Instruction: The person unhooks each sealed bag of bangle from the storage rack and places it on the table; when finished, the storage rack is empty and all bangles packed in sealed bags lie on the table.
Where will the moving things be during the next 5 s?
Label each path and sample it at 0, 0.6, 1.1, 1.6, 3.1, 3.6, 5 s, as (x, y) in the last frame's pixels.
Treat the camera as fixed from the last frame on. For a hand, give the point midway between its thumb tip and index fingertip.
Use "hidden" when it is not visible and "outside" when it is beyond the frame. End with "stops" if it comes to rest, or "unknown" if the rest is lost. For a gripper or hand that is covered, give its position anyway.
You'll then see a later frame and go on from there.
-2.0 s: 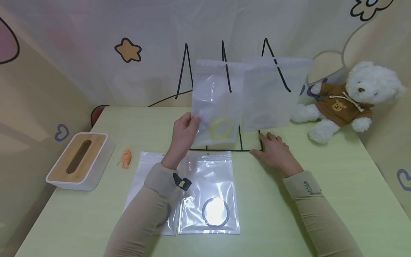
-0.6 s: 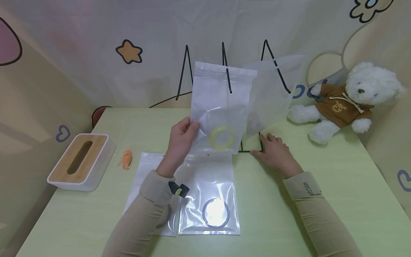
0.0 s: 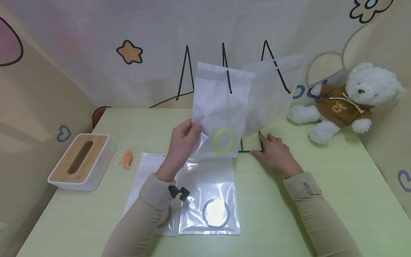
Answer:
sealed bag with yellow-green bangle: (221, 112) (223, 117) (224, 118) (225, 124) (224, 138) (226, 154) (246, 194)
left hand: (204, 124) (206, 130) (208, 133) (210, 137) (206, 154) (208, 164) (233, 187)

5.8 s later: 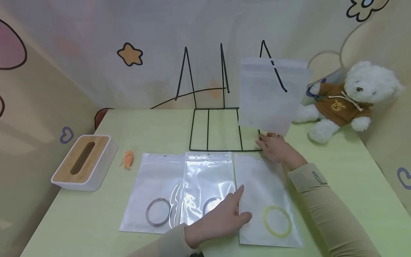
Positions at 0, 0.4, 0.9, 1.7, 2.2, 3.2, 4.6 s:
sealed bag with yellow-green bangle: (265, 200) (265, 202) (265, 196) (262, 192) stops
left hand: (246, 194) (254, 209) (256, 209) (227, 156) (195, 137) unknown
right hand: (257, 137) (257, 137) (257, 137) (257, 138) (272, 146) (297, 107) (298, 92)

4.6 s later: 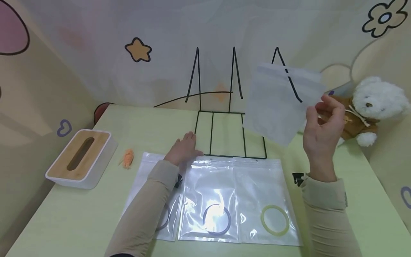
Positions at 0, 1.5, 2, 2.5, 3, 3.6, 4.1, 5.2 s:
sealed bag with white bangle: (281, 106) (286, 112) (294, 119) (297, 126) (301, 132) (304, 137) (310, 142) (330, 179)
right hand: (311, 103) (314, 99) (320, 95) (323, 100) (328, 105) (333, 108) (342, 113) (373, 149)

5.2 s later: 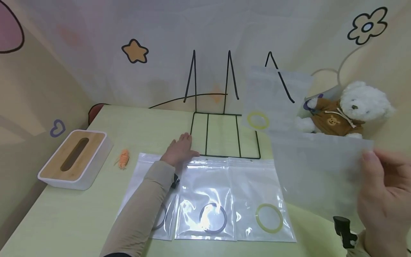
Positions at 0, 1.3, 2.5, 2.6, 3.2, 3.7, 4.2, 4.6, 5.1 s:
sealed bag with white bangle: (319, 176) (328, 186) (315, 199) (315, 200) (315, 204) (313, 204) (310, 204) stops
right hand: (357, 147) (352, 152) (324, 160) (323, 161) (321, 171) (317, 175) (317, 175) (312, 158) (308, 129)

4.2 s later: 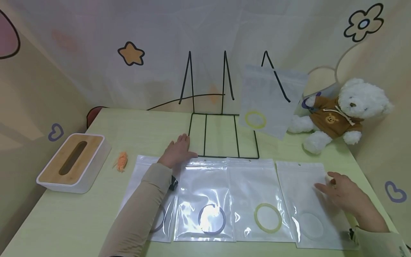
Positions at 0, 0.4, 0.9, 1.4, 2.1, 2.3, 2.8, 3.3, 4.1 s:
right hand: (316, 174) (311, 157) (306, 127) (299, 115) (294, 109) (295, 106) (296, 101) stops

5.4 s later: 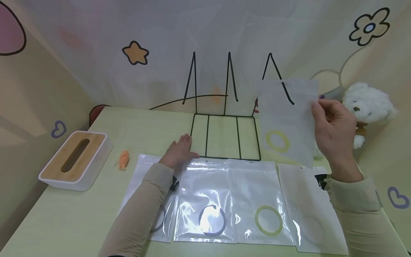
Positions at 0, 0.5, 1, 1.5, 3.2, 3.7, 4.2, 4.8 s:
sealed bag with bright yellow bangle: (288, 122) (291, 125) (294, 131) (304, 137) (376, 203) (377, 199) (377, 196) (352, 199)
right hand: (308, 105) (311, 107) (314, 111) (326, 116) (401, 185) unknown

